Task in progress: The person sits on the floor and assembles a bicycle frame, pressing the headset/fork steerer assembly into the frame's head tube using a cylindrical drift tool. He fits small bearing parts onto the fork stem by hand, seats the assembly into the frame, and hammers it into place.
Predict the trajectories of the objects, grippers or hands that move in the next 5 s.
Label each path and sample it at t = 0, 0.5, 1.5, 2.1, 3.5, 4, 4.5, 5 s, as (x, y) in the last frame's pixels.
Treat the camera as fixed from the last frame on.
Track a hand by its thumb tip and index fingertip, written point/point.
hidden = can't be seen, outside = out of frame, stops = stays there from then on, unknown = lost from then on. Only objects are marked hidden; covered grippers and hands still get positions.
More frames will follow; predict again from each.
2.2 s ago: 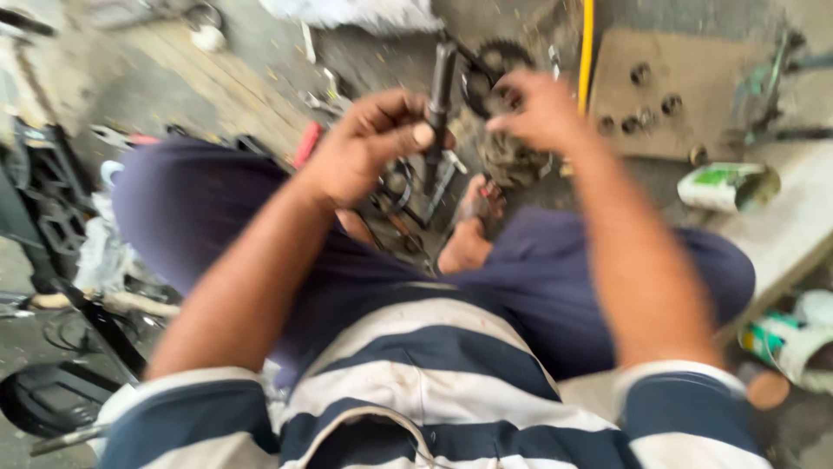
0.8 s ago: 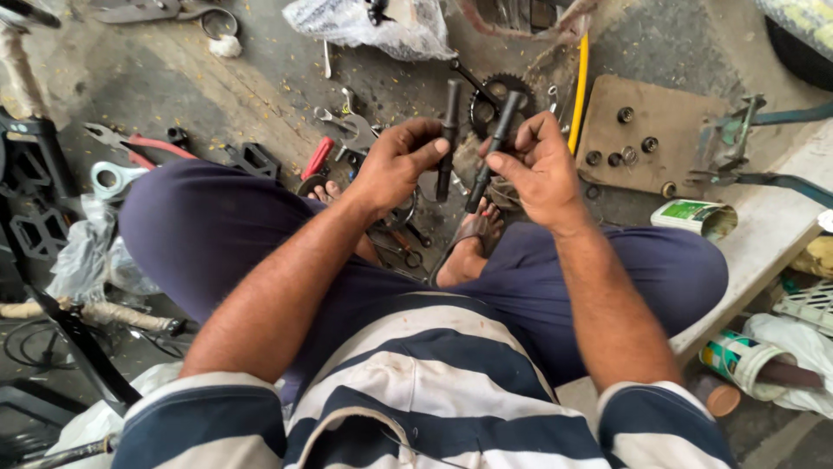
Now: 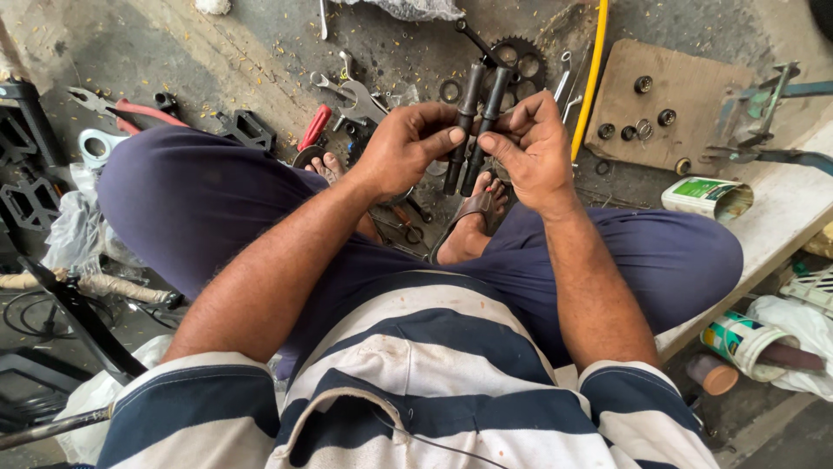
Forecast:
dark steel axle spindle: (463, 129) (463, 131) (461, 134) (460, 132) (460, 134) (441, 113) (440, 105) (426, 101)
dark steel axle spindle: (484, 132) (483, 133) (481, 135) (481, 134) (479, 136) (480, 112) (496, 122) (483, 111)
left hand: (461, 134)/(471, 120) (461, 137)/(469, 123) (460, 137)/(468, 124) (461, 136)/(466, 124) (460, 138)/(465, 127) (442, 117)/(448, 110) (435, 106)/(438, 78) (425, 92)/(421, 61)
right hand: (486, 136)/(516, 123) (483, 138)/(512, 126) (482, 140)/(511, 126) (481, 139)/(511, 125) (480, 140)/(508, 127) (473, 111)/(497, 94) (490, 117)/(502, 98) (468, 80)/(482, 68)

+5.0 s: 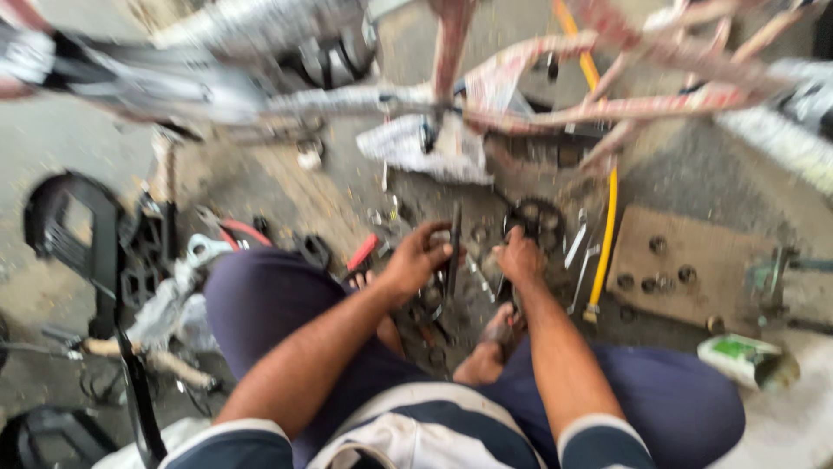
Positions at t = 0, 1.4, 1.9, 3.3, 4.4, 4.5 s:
dark steel axle spindle: (453, 253) (584, 251) (735, 65) (597, 66) (639, 57) (643, 50)
dark steel axle spindle: (505, 261) (506, 284) stops
silver axle spindle: hidden outside outside (567, 122) (590, 114) (590, 110)
plastic-wrapped bicycle frame: (442, 72) (450, 46) (464, 113) (486, 191) (502, 215) (507, 216)
left hand: (452, 247)/(452, 222) (406, 0)/outside (475, 171)/(421, 74) (572, 282)/(466, 157) (584, 278)/(486, 187) (583, 279)/(490, 188)
right hand: (492, 236)/(505, 227) (584, 219)/(578, 220) (675, 76)/(659, 60) (605, 105)/(544, 118) (618, 112)/(579, 120) (620, 109)/(579, 118)

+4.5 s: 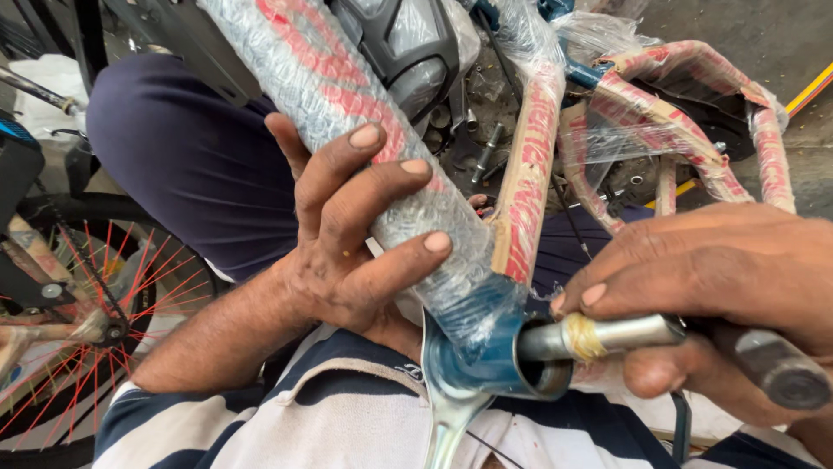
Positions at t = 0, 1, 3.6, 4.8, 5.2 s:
dark steel axle spindle: (761, 358) (753, 232) (463, 258) (421, 197) (421, 188)
silver axle spindle: (599, 336) (702, 302) (439, 207) (420, 165) (423, 166)
plastic-wrapped bicycle frame: (466, 241) (470, 242) (495, 312) (452, 271) (452, 271)
left hand: (443, 384)/(439, 246) (463, 354)/(432, 249) (396, 191)/(389, 132) (414, 177)/(430, 169) (414, 178)/(428, 169)
right hand: (622, 378)/(596, 302) (752, 271)/(784, 233) (485, 236)/(473, 230) (423, 192)/(439, 170) (426, 187)/(439, 166)

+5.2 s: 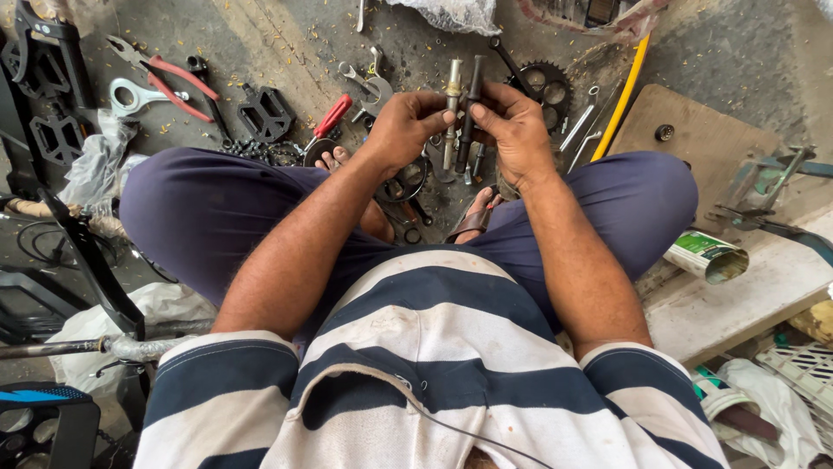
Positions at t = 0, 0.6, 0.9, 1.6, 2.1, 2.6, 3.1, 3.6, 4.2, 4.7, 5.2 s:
dark steel axle spindle: (469, 115) (466, 117) (537, 81) (547, 73) (631, 62) outside outside outside outside (660, 67) (621, 135)
silver axle spindle: (452, 113) (451, 116) (423, 125) (447, 188) (456, 192) (456, 192) (456, 192) (456, 192) (456, 192) hidden hidden
plastic-wrapped bicycle frame: (592, 16) (592, 16) (592, 16) (592, 16) (592, 16) outside outside outside outside outside (406, 113)
left hand: (455, 116)/(460, 105) (455, 120)/(460, 109) (434, 127)/(424, 122) (444, 161)/(435, 156) outside outside outside outside outside outside (279, 83)/(267, 57)
right hand: (474, 104)/(471, 82) (475, 110)/(473, 87) (536, 70)/(544, 53) (552, 60)/(560, 41) (620, 29)/(633, 22) outside outside outside outside (629, 13)/outside (600, 115)/(590, 85)

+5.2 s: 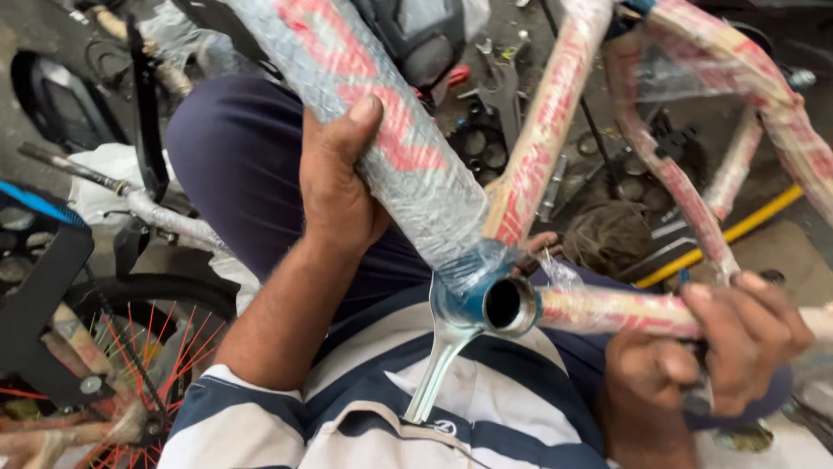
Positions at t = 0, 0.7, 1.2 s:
dark steel axle spindle: (696, 378) (584, 319) (602, 327)
plastic-wrapped bicycle frame: (482, 189) (476, 192) (472, 205)
left hand: (362, 107)/(368, 60) (336, 74)/(347, 42) (366, 167)/(385, 127)
right hand: (687, 348)/(696, 289) (567, 305)/(594, 254) (593, 314)/(603, 262)

